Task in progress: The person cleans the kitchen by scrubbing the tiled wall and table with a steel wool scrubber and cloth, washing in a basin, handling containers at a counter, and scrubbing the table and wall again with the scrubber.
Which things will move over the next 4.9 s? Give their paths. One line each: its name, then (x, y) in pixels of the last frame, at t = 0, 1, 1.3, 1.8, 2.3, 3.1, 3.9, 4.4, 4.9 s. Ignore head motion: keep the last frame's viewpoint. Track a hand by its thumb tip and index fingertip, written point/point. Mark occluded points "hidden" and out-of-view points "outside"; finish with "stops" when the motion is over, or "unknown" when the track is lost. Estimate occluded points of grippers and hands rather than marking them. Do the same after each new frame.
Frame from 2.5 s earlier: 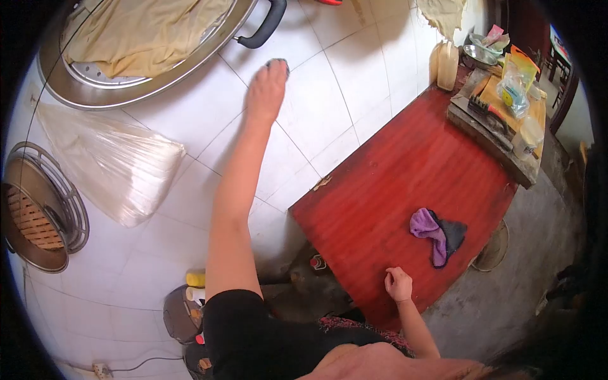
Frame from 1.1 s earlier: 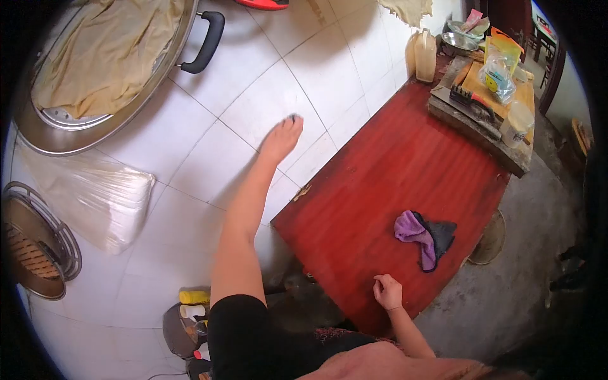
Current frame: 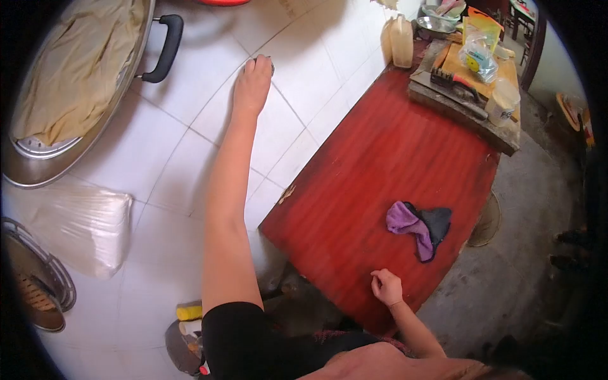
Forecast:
steel wool scrubber: (261, 66) (337, 220) (354, 260) (381, 215) (334, 179) (284, 98) (257, 135) (268, 135) (287, 128)
left hand: (265, 77)/(267, 64) (336, 293)/(342, 274) (331, 286)/(316, 269) (331, 285)/(307, 287) (324, 276)/(315, 286) stops
right hand: (376, 277)/(374, 274) (330, 284)/(329, 270) (362, 251)/(351, 254) (394, 200)/(374, 212) (334, 180)/(334, 170) (283, 105)/(288, 95) (262, 145)/(254, 138) (269, 146)/(265, 135) (285, 138)/(285, 128)

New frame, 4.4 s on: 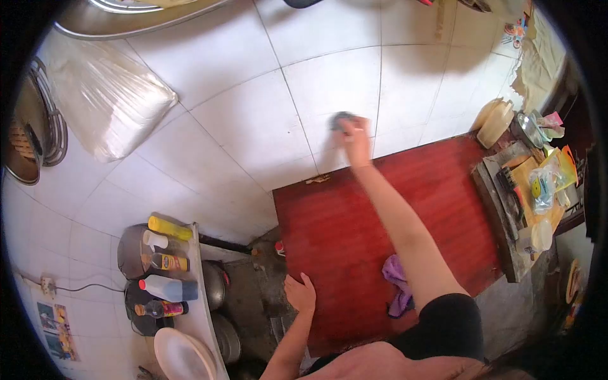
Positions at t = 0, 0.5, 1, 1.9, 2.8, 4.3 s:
steel wool scrubber: (343, 123) (362, 127) (369, 137) (371, 149) (378, 145) (331, 171)
right hand: (337, 132)/(340, 120) (355, 135)/(361, 125) (361, 139)/(371, 133) (366, 149)/(371, 144) (372, 142)/(380, 144) (336, 163)/(334, 170)

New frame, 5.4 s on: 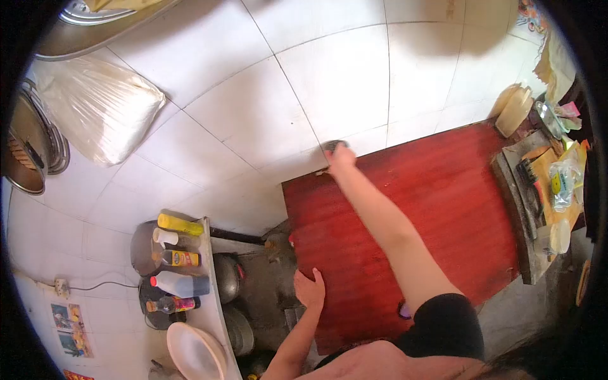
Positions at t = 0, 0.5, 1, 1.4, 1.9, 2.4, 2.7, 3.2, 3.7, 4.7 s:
steel wool scrubber: (335, 148) (375, 129) (382, 138) (394, 137) (408, 131) (432, 131) (406, 140) (428, 131) (413, 129) (387, 132)
right hand: (341, 141)/(335, 143) (372, 128)/(383, 125) (384, 138)/(392, 135) (391, 139)/(397, 134) (406, 131)/(411, 129) (432, 130)/(435, 127) (405, 138)/(408, 137) (428, 127)/(429, 129) (413, 130)/(416, 126) (383, 134)/(386, 129)

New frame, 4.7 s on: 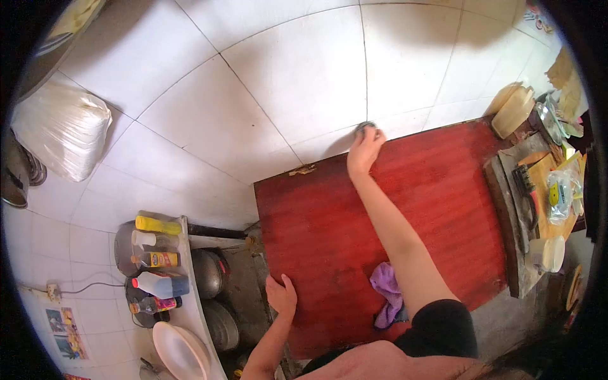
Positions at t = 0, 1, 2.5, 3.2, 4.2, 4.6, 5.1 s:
steel wool scrubber: (367, 130) (390, 115) (441, 245) outside (374, 103) (413, 50) outside
left hand: (283, 276)/(269, 275) (282, 275)/(268, 276) (309, 265)/(289, 260) (308, 255)/(289, 246) stops
right hand: (362, 132)/(366, 127) (385, 121)/(389, 111) (448, 243)/(437, 237) (390, 10)/outside (381, 117)/(365, 102) (417, 61)/(411, 41) (407, 17)/outside

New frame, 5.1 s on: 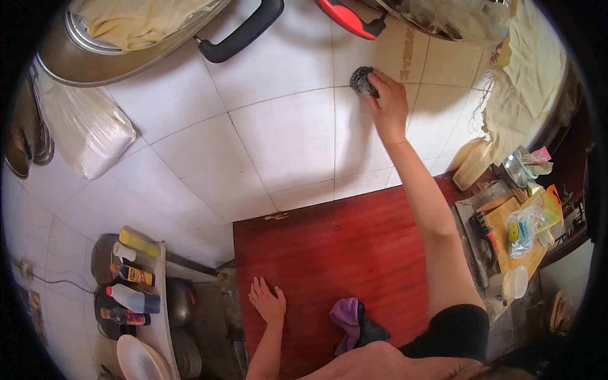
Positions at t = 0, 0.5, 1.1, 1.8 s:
steel wool scrubber: (364, 82) (376, 119) (390, 148) (409, 104)
right hand: (370, 97)/(372, 77) (382, 132)/(380, 117) (393, 158)/(394, 146) (411, 116)/(416, 102)

